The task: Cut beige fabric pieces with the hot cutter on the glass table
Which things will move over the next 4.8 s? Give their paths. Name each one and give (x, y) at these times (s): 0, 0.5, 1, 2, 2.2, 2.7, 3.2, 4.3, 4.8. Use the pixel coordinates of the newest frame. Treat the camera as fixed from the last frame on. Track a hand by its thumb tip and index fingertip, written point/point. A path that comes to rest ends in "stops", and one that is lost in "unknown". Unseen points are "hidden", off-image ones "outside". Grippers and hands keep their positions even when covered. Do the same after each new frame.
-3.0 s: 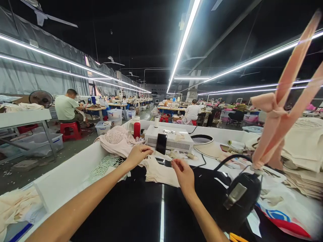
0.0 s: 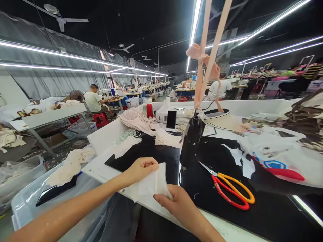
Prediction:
black handheld hot cutter: (191, 143) (191, 143) (191, 143) (205, 140) (204, 139) (203, 137) (201, 137) (199, 138) (197, 138)
beige fabric piece: (153, 184) (169, 184) (170, 181) (157, 180) (155, 176) (155, 176) (154, 175) (153, 178) (153, 179)
left hand: (161, 166)/(157, 171) (174, 169)/(175, 172) (174, 177)/(180, 181) (175, 186)/(179, 190) (175, 183)/(179, 186) (176, 185)/(180, 185) (176, 184)/(179, 185) (175, 186)/(180, 189) (175, 187)/(180, 188)
right hand: (154, 195)/(167, 202) (180, 196)/(179, 195) (202, 158)/(225, 138) (188, 140)/(201, 132) (189, 139)/(201, 132) (188, 139)/(199, 131) (187, 139)/(198, 131) (184, 139)/(195, 131) (183, 139)/(193, 131)

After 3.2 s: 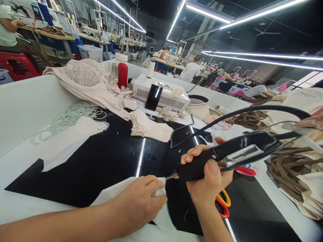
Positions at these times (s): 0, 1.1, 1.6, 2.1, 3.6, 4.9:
black handheld hot cutter: (227, 155) (223, 156) (222, 156) (230, 156) (289, 223) (281, 211)
beige fabric piece: (126, 189) (123, 190) (123, 190) hidden (129, 182) (130, 179)
right hand: (205, 156)/(216, 139) (199, 154)/(214, 139) (197, 154)/(213, 139) (204, 157)/(218, 140) (247, 219)/(261, 189) (242, 208)/(258, 184)

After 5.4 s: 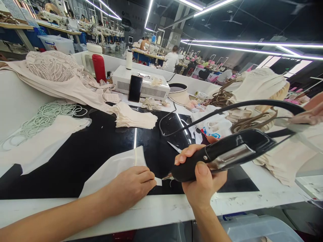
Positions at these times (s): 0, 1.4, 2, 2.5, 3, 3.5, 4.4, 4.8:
black handheld hot cutter: (221, 155) (227, 159) (204, 147) (213, 151) (209, 155) (219, 160) (205, 139) (209, 137)
beige fabric piece: (119, 167) (119, 166) (119, 165) (119, 165) (118, 165) (118, 164) (140, 181) (135, 192)
left hand: (150, 183)/(158, 185) (148, 181)/(152, 185) (148, 181)/(152, 185) (148, 181)/(149, 188) (149, 181)/(149, 187) (148, 181)/(149, 188) (139, 175)/(139, 180) (146, 173)/(153, 167)
right hand: (197, 159)/(211, 140) (199, 163)/(213, 142) (181, 151)/(195, 134) (190, 153)/(205, 136) (184, 159)/(198, 140) (193, 162)/(206, 143) (187, 138)/(199, 125) (189, 139)/(197, 135)

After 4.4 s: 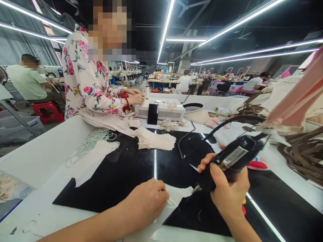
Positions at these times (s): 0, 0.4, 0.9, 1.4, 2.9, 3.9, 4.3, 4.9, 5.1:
black handheld hot cutter: (228, 161) (230, 159) (223, 160) (219, 161) (231, 170) (242, 185) (216, 159) (190, 147) (189, 148)
beige fabric piece: (164, 207) (159, 218) (157, 214) (157, 216) (155, 210) (149, 209) stops
left hand: (162, 199)/(163, 205) (170, 197)/(177, 191) (177, 213)/(182, 197) (178, 212)/(184, 197) (151, 198)/(163, 200) (162, 185)/(162, 190) (158, 188)/(162, 192) (156, 188)/(158, 192) (156, 189)/(158, 193)
right hand: (208, 160)/(219, 146) (208, 160)/(217, 157) (201, 161)/(210, 158) (197, 165)/(205, 160) (206, 173)/(215, 156) (216, 190)/(223, 168) (195, 163)/(205, 147) (172, 152)/(182, 139) (171, 152)/(182, 140)

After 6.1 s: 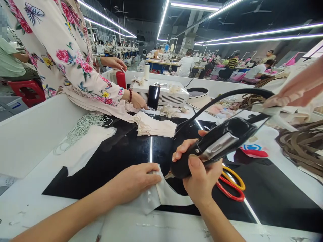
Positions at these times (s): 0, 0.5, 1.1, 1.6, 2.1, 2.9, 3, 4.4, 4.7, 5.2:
black handheld hot cutter: (212, 147) (258, 163) (262, 170) (225, 156) (243, 165) (260, 177) (258, 176) (240, 145) stops
beige fabric piece: (152, 196) (153, 198) (154, 198) (154, 199) (155, 199) (155, 200) (155, 200) (156, 160) (154, 125) (155, 124)
left hand: (154, 180)/(159, 183) (163, 185)/(166, 184) (162, 192)/(164, 194) (162, 194)/(165, 195) (161, 194)/(164, 196) (159, 193)/(164, 196) (159, 193)/(164, 196) (164, 139)/(165, 140) (156, 112)/(156, 110) (148, 112)/(146, 113)
right hand: (188, 152)/(199, 136) (222, 167)/(234, 145) (220, 172)/(234, 150) (195, 161)/(208, 143) (205, 167)/(220, 147) (217, 176)/(230, 155) (216, 174)/(231, 154) (155, 177)/(152, 167) (154, 135)/(152, 131) (167, 118)/(164, 118)

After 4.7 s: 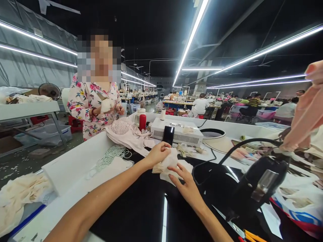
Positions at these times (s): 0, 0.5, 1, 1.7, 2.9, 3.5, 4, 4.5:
beige fabric piece: (115, 169) (115, 169) (112, 173) (107, 181) outside outside (153, 219) (153, 217)
left hand: (171, 151)/(171, 149) (164, 149)/(162, 149) unknown
right hand: (169, 175)/(167, 169) (182, 158)/(180, 157) (169, 172)/(166, 171) (144, 195)/(143, 192) (153, 237)/(154, 207) (180, 221)/(180, 201) (184, 212)/(172, 200) (238, 205)/(284, 178)

